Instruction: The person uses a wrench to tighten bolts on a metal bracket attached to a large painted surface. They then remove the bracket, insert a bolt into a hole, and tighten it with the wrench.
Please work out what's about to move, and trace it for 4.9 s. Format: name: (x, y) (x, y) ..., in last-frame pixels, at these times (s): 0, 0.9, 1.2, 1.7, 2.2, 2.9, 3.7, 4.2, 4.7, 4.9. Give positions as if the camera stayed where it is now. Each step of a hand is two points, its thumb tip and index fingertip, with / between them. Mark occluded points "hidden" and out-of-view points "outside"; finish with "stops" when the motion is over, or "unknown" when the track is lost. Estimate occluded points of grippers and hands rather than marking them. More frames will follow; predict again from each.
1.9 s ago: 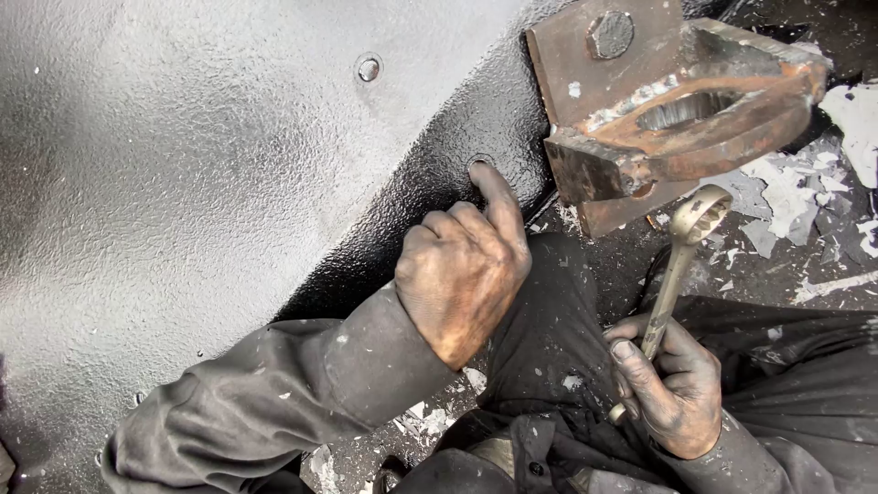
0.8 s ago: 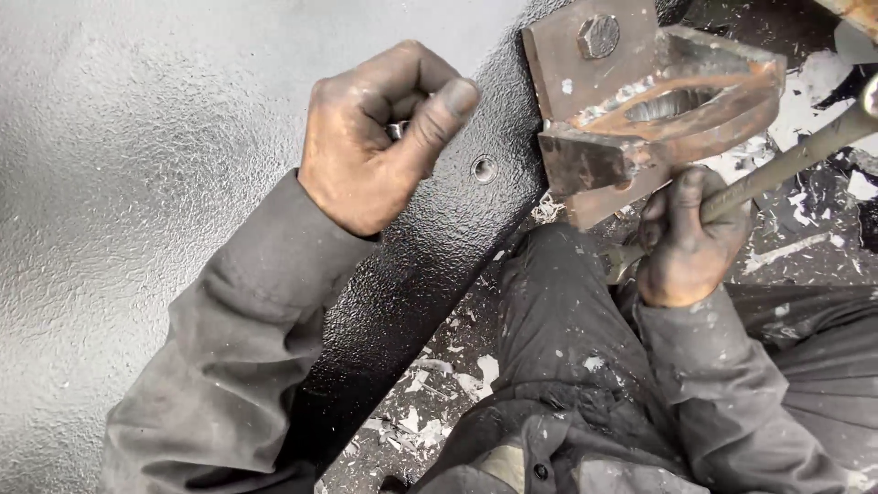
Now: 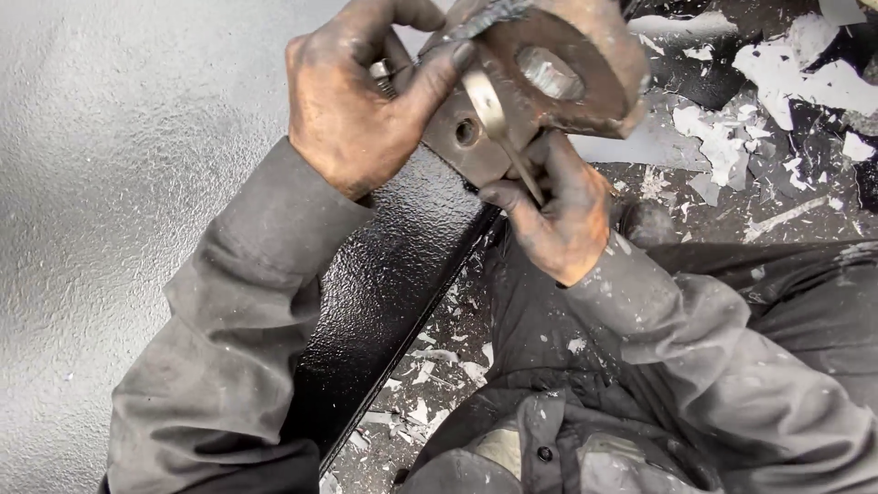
silver combination wrench: (510, 148) (500, 194) (537, 218) (562, 169) (551, 159) (546, 157) (560, 141) (572, 130) stops
rusty welded lifting bracket: (528, 80) (545, 36) (538, 43) (534, 52) (527, 55) (529, 52) (525, 50) (526, 51) (524, 43) (520, 41)
shiny hex bolt: (381, 71) (437, 119) (464, 112) (476, 104) (487, 124) hidden hidden (485, 140) (475, 133) (480, 133)
left hand: (460, 48)/(435, 25) (461, 136)/(444, 103) (471, 128)/(457, 96) (487, 122)/(471, 134) (490, 142)/(481, 152) (472, 138)/(492, 108) (465, 152)/(500, 132) (496, 158)/(489, 109) (514, 193)/(474, 84) (482, 147)/(483, 110)
right hand: (479, 195)/(523, 177) (492, 202)/(516, 181) (478, 201)/(520, 181) (480, 200)/(513, 187) stops

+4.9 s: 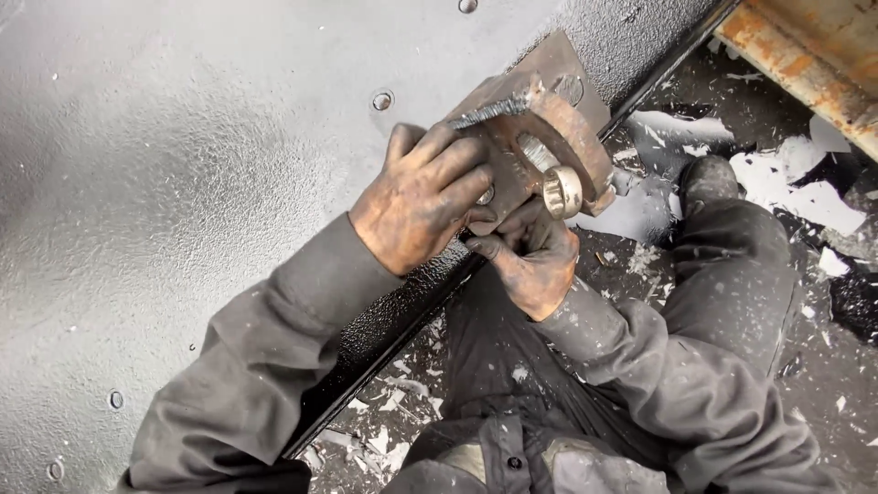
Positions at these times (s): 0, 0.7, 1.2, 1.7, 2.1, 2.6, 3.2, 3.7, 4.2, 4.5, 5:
silver combination wrench: (557, 202) (550, 201) (534, 205) (550, 262) (577, 274) (559, 244) (546, 245) (557, 244) (558, 231) (545, 249) (483, 306)
rusty welded lifting bracket: (528, 130) (531, 136) (527, 142) (536, 140) (530, 151) (529, 145) (530, 150) stops
left hand: (484, 204)/(490, 176) (484, 214)/(482, 181) (502, 233)/(469, 172) (488, 199)/(496, 176) (503, 204)/(486, 170) (487, 239)/(477, 151) (483, 222)/(465, 161) (487, 224)/(469, 162) (486, 220)/(467, 163) (489, 219)/(466, 167) (487, 211)/(466, 156)
right hand: (475, 245)/(504, 239) (471, 243)/(505, 237) (475, 248)/(505, 233) (552, 285)/(554, 275) (579, 298)/(578, 296) (554, 239)/(546, 257) (550, 256)/(539, 240) (551, 238)/(538, 263) (555, 227)/(551, 235) (537, 241)/(529, 265) (492, 271)/(464, 299)

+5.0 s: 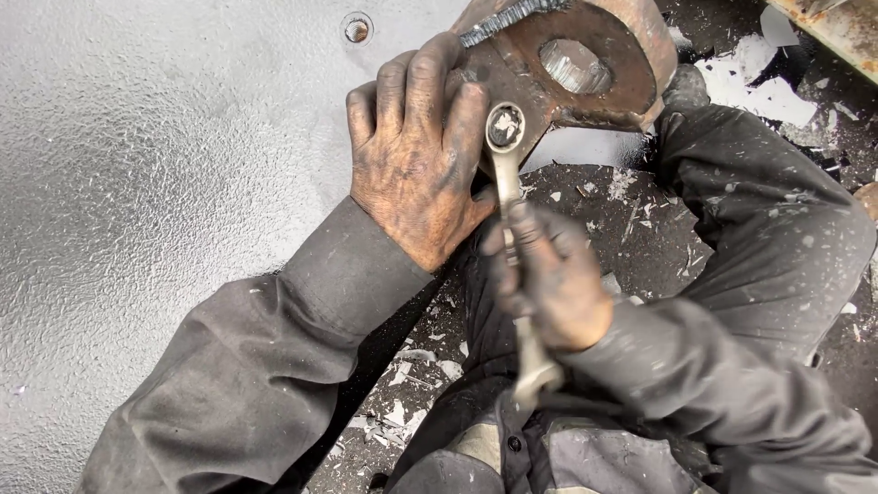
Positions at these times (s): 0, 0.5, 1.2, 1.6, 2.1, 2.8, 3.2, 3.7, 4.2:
silver combination wrench: (519, 254) (561, 212) (580, 152) (556, 211) (466, 280) (576, 157) (457, 263) (585, 164) (476, 258)
left hand: (506, 145)/(478, 77) (493, 183)/(478, 86) (495, 168)/(483, 87) (495, 169)/(477, 87) (503, 137)/(467, 58) (500, 177)/(469, 57) (472, 116)/(461, 50) (498, 172)/(480, 51) (491, 124)/(470, 68)
right hand: (522, 213)/(495, 251) (560, 203)/(546, 239) (569, 151)/(580, 178) (537, 184)/(536, 236) (470, 301)/(434, 322) (556, 154)/(571, 172) (467, 216)/(436, 239) (574, 156)/(577, 198) (479, 219)/(456, 244)

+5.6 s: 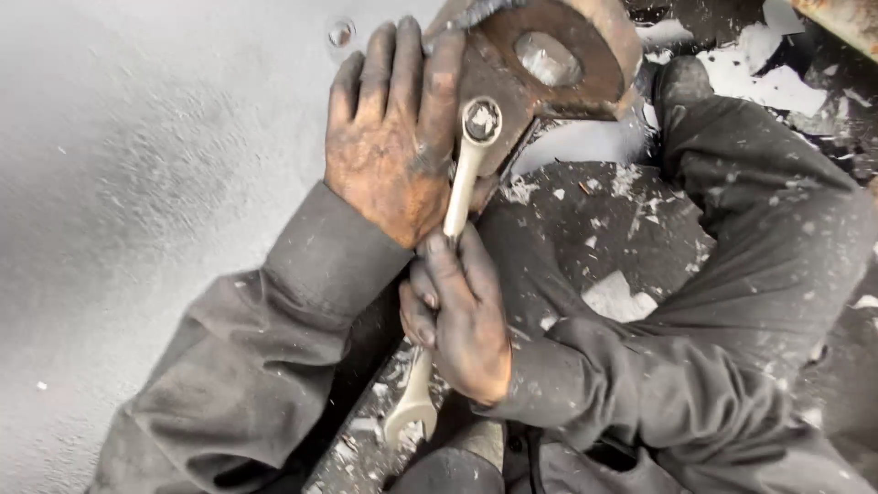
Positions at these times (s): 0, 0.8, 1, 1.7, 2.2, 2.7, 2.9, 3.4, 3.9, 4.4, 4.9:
silver combination wrench: (444, 268) (568, 172) (567, 145) (552, 197) (491, 279) (559, 158) (482, 251) (425, 267) (575, 146) (431, 262) (563, 170)
left hand: (493, 142)/(448, 33) (492, 175)/(442, 39) (491, 175)/(447, 41) (481, 185)/(454, 46) (507, 182)/(442, 37) (492, 179)/(437, 38) (501, 154)/(441, 28) (508, 172)/(433, 24) (493, 169)/(431, 34) (503, 153)/(436, 25) (494, 167)/(433, 26)
right hand: (437, 241)/(423, 251) (563, 170)/(571, 208) (564, 143)/(580, 181) (538, 193)/(549, 239) (491, 278)/(476, 317) (550, 154)/(568, 199) (477, 252)/(472, 246) (424, 267)/(397, 286) (567, 145)/(591, 189) (440, 227)/(413, 259) (562, 165)/(574, 215)

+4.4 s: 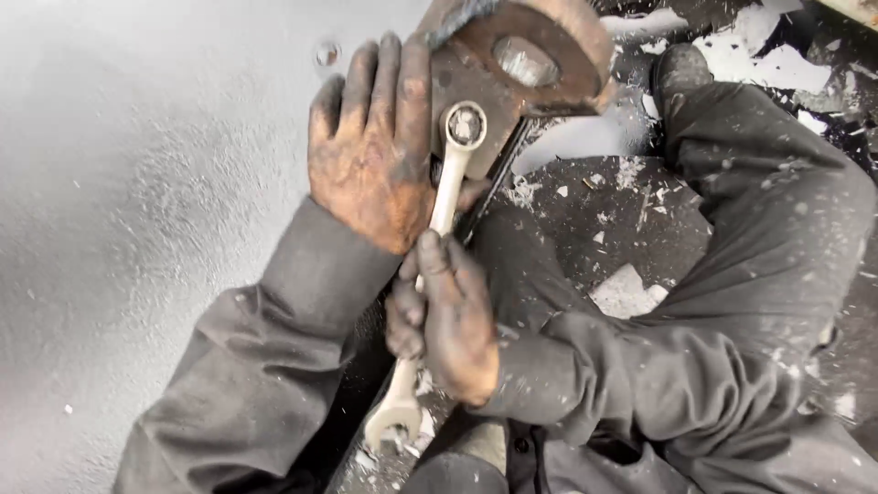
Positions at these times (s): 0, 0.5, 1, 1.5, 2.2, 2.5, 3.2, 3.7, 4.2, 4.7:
silver combination wrench: (429, 274) (556, 175) (423, 279) (553, 166) (559, 154) (494, 255) (467, 270) (564, 154) (426, 276) (559, 183)
left hand: (492, 165)/(415, 49) (486, 177)/(414, 49) (505, 153)/(422, 36) (486, 180)/(411, 47) (489, 174)/(409, 49) (495, 191)/(415, 42) (470, 188)/(403, 38) (458, 154)/(444, 79) (439, 115)/(450, 58) (485, 187)/(387, 43)
right hand: (436, 240)/(411, 273) (554, 170)/(571, 218) (434, 231)/(402, 271) (549, 158)/(569, 214) (569, 159)/(586, 194) (494, 232)/(485, 279) (466, 290)/(446, 316) (559, 153)/(564, 187) (409, 275)/(400, 278) (557, 185)/(561, 216)

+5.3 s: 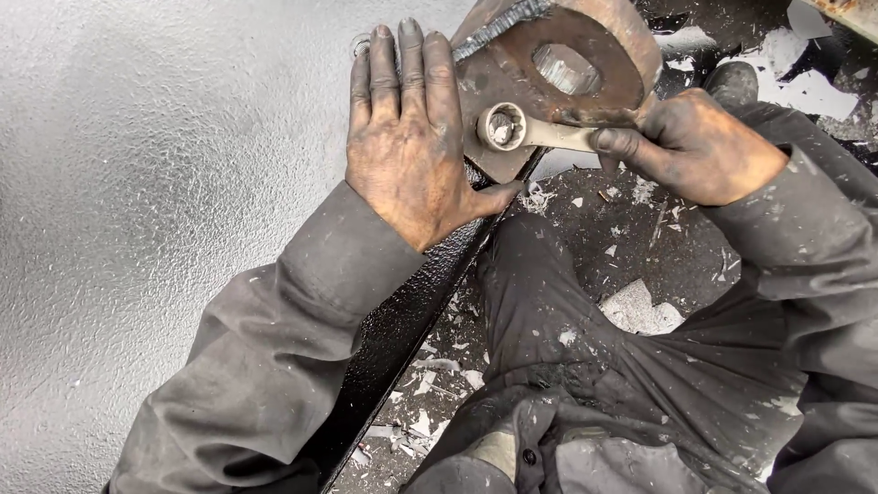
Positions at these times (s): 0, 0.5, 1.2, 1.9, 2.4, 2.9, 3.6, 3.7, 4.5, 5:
silver combination wrench: (604, 141) (514, 261) (594, 158) (469, 283) (590, 171) (479, 262) (511, 266) (561, 217) (594, 164) (491, 267)
left hand: (511, 186)/(432, 42) (517, 185)/(438, 34) (513, 179)/(431, 41) (509, 167)/(435, 36) (511, 177)/(428, 45) (514, 181)/(437, 38) (520, 160)/(422, 45) (511, 184)/(426, 40) (510, 174)/(424, 42) (501, 159)/(429, 44)
right hand: (605, 147)/(632, 173) (505, 270)/(501, 286) (594, 163)/(626, 195) (461, 279)/(446, 295) (594, 177)/(608, 214) (484, 285)/(483, 294) (511, 284)/(502, 303) (565, 228)/(564, 266) (584, 169)/(599, 200) (483, 277)/(464, 300)

